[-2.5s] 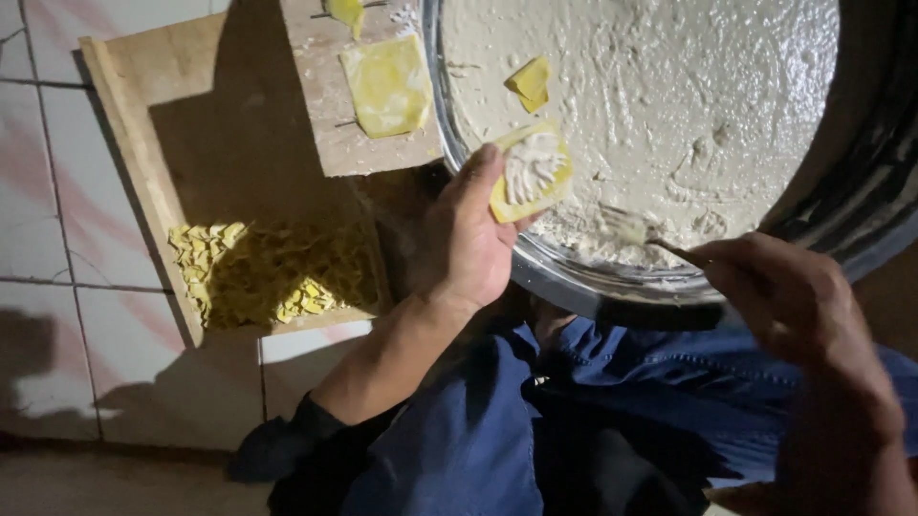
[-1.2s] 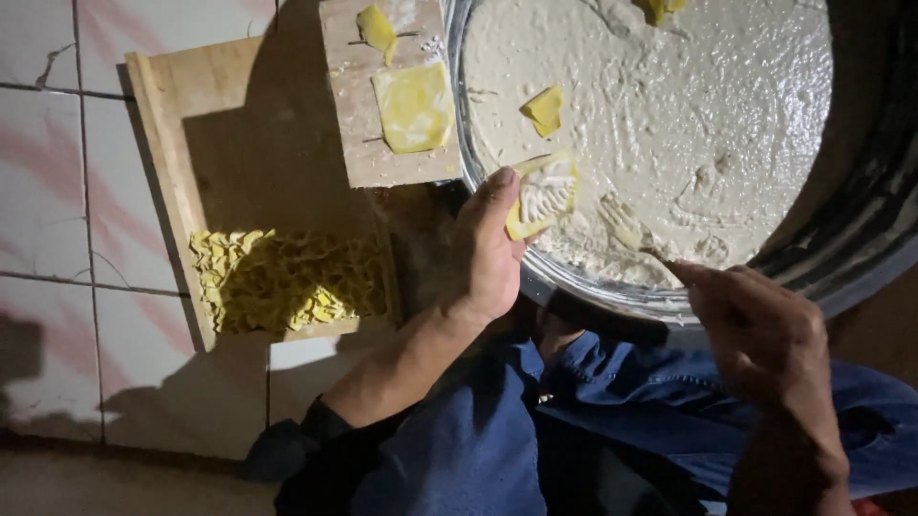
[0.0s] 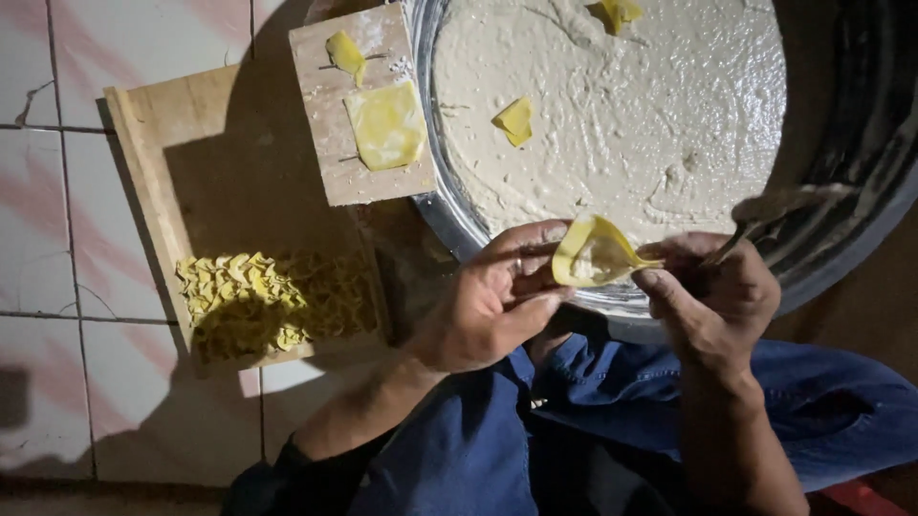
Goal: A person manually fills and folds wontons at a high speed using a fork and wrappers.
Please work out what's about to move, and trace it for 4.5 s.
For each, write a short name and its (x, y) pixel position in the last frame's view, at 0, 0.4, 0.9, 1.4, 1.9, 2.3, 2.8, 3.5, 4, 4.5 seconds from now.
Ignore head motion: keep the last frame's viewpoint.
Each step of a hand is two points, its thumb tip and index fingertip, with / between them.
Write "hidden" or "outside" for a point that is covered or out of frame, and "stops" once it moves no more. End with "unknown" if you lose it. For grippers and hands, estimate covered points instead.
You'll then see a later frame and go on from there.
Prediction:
metal fork: (749, 226) (710, 270) (704, 265) (592, 247) (639, 248) (646, 251) (646, 249) (647, 249) (647, 235) (612, 272)
yellow wonton wrapper: (595, 254) (613, 271) (589, 281) (487, 300) hidden hidden hidden hidden hidden hidden
yellow wonton wrapper: (386, 125) (386, 125) (386, 125) (386, 125) (386, 125) (386, 125) (386, 125) (388, 109) (369, 105) (460, 191)
left hand: (554, 302)/(569, 234) (582, 284)/(594, 259) (567, 288)/(578, 270) (474, 305)/(480, 295) (303, 247)/(310, 238) (295, 265)/(305, 267) (294, 273)/(305, 275) (397, 157)/(409, 148) (331, 94)/(344, 101) (453, 148)/(459, 175)
right hand: (642, 272)/(674, 255) (664, 295)/(652, 266) (606, 298)/(641, 228) (568, 306)/(604, 237) (606, 298)/(642, 264) (602, 297)/(638, 263) (606, 302)/(641, 258) (619, 302)/(640, 264) (655, 279)/(650, 242) (645, 281)/(607, 267)

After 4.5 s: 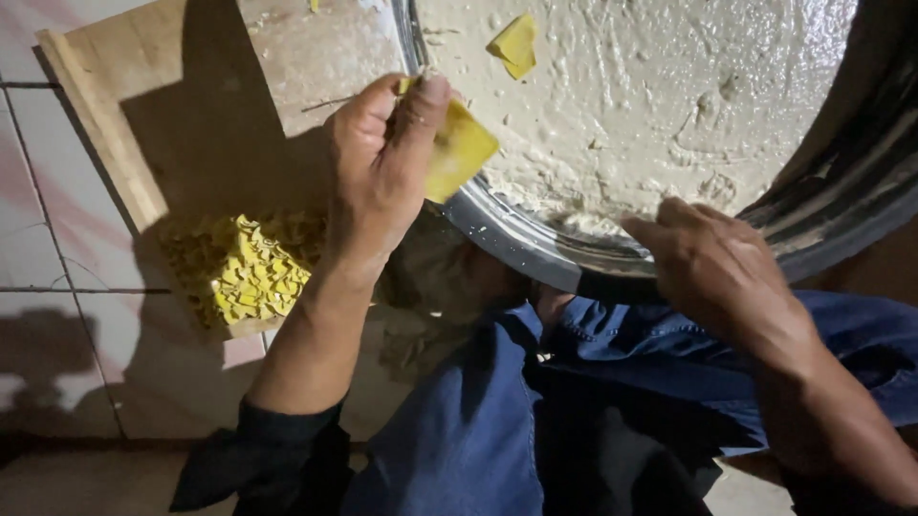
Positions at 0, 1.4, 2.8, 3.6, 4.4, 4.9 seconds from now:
metal fork: (631, 226) (595, 191) (595, 204) (645, 183) (621, 199) (690, 220)
yellow wonton wrapper: (450, 146) (554, 139) (521, 138) (551, 173) (521, 149) (568, 197)
left hand: (435, 93)/(447, 126) (485, 126)/(536, 111) (468, 135)/(515, 110) (509, 148)/(556, 142) (466, 135)/(503, 125) (537, 155)/(567, 162)
right hand: (670, 237)/(625, 221) (641, 244)/(621, 207) (637, 245)/(623, 221) (693, 202)/(674, 195) (667, 234)/(657, 217) (620, 210)/(647, 216)

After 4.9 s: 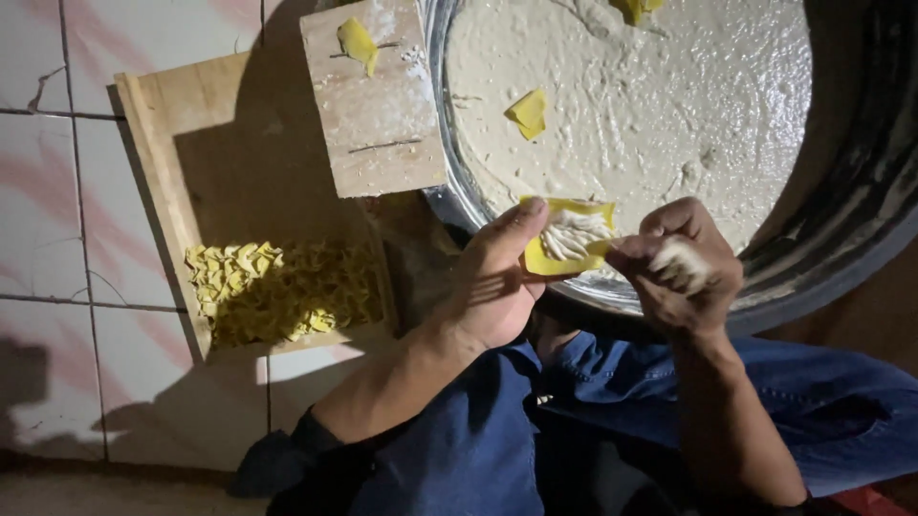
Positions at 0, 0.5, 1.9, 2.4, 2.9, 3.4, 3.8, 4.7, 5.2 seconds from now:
metal fork: (674, 261) (691, 287) (774, 249) (689, 242) (684, 249) (694, 236) (689, 228) (742, 245) (736, 228)
yellow wonton wrapper: (569, 236) (577, 237) (610, 265) (574, 269) (417, 246) hidden hidden hidden hidden
left hand: (545, 198)/(570, 205) (552, 197)/(572, 204) (582, 272)/(595, 250) (559, 273)/(567, 256) (408, 264)/(411, 258) (319, 252)/(329, 253) (323, 263)/(330, 261) (332, 219)/(337, 219) (387, 220)/(386, 214)
right hand: (614, 250)/(637, 256) (614, 252)/(631, 246) (624, 271)/(671, 239) (592, 271)/(636, 221) (612, 271)/(663, 227) (637, 268)/(676, 228) (633, 273)/(669, 233) (695, 258)/(704, 280) (682, 258)/(703, 281)

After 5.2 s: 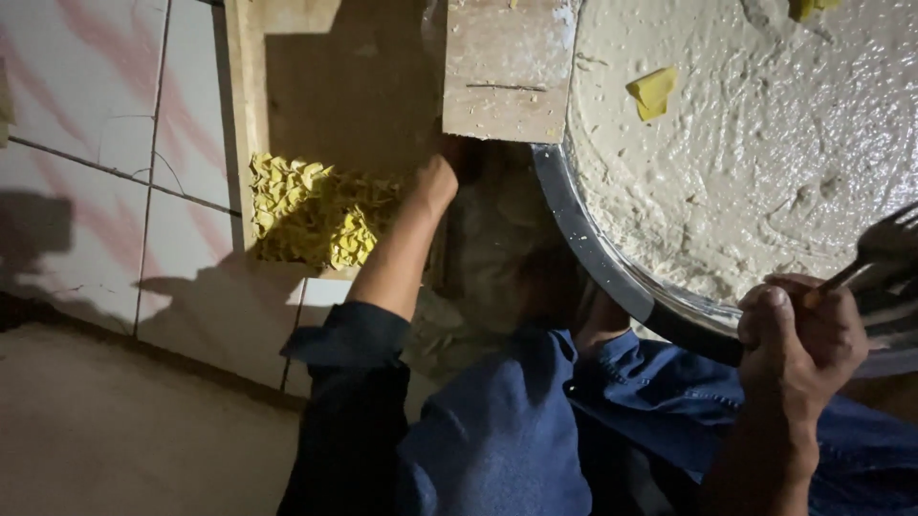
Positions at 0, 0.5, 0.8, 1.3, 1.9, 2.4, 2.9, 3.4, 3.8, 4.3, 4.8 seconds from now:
metal fork: (856, 268) (838, 259) (826, 254) (828, 262) (817, 261) (794, 255) (702, 24) (692, 7) (731, 282) (709, 287) (717, 255)
stack of yellow wonton wrappers: hidden hidden (488, 220) (542, 23) (568, 22) (555, 16) stops
yellow wonton wrapper: hidden hidden hidden hidden hidden hidden (533, 12) (412, 11) (525, 148) (597, 156) (656, 177)
left hand: (443, 180)/(442, 174) (454, 166)/(450, 173) (484, 236)/(473, 195) (539, 23)/outside (552, 34)/(540, 39) (528, 28)/(545, 31) (520, 7)/(506, 21) (346, 10)/outside (509, 127)/(509, 136) (575, 125)/(595, 128) (615, 149)/(665, 151)
right hand: (781, 286)/(798, 316) (764, 285)/(775, 309) (762, 282)/(758, 280) (760, 293)/(757, 300) (754, 290)/(752, 289) (739, 288)/(736, 287) (656, 77)/(647, 91) (685, 78)/(654, 64) (785, 315)/(738, 280) (746, 313)/(722, 295) (750, 317)/(738, 273)

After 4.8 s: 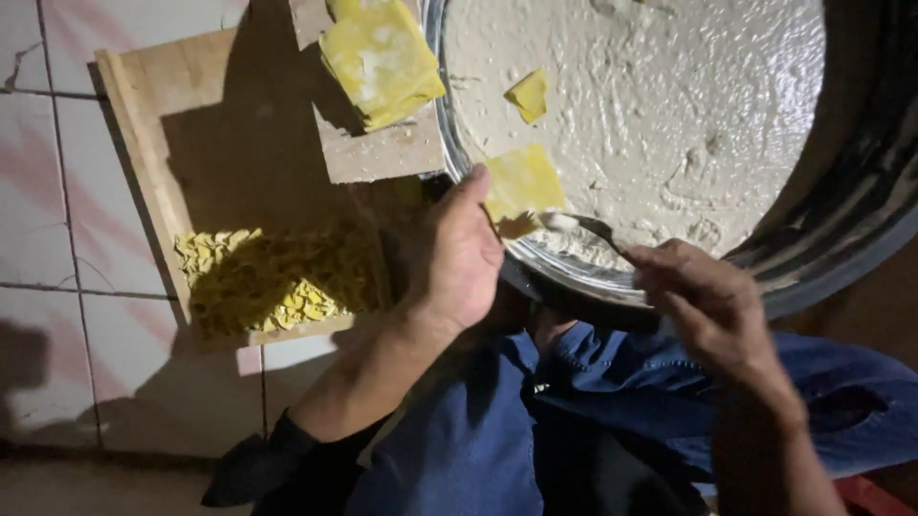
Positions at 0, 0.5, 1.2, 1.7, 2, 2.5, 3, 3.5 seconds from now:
metal fork: (611, 241) (593, 225) (625, 232) (616, 236) (614, 237) (617, 247) (623, 230) (624, 227)
yellow wonton wrapper: (522, 188) (524, 170) (557, 233) (551, 216) (530, 187) (506, 169) (514, 173) (510, 159)
left hand: (475, 172)/(528, 161) (475, 149)/(513, 136) (540, 197)/(549, 225) (522, 183)/(522, 215) (497, 167)/(519, 180) (467, 150)/(502, 138) (468, 164)/(502, 146) (463, 155)/(488, 157)
right hand: (652, 293)/(633, 253) (618, 276)/(610, 241) (691, 247)/(658, 233) (665, 265)/(648, 255) (655, 269)/(642, 249) (672, 278)/(639, 259) (663, 275)/(647, 253) (656, 269)/(651, 256)

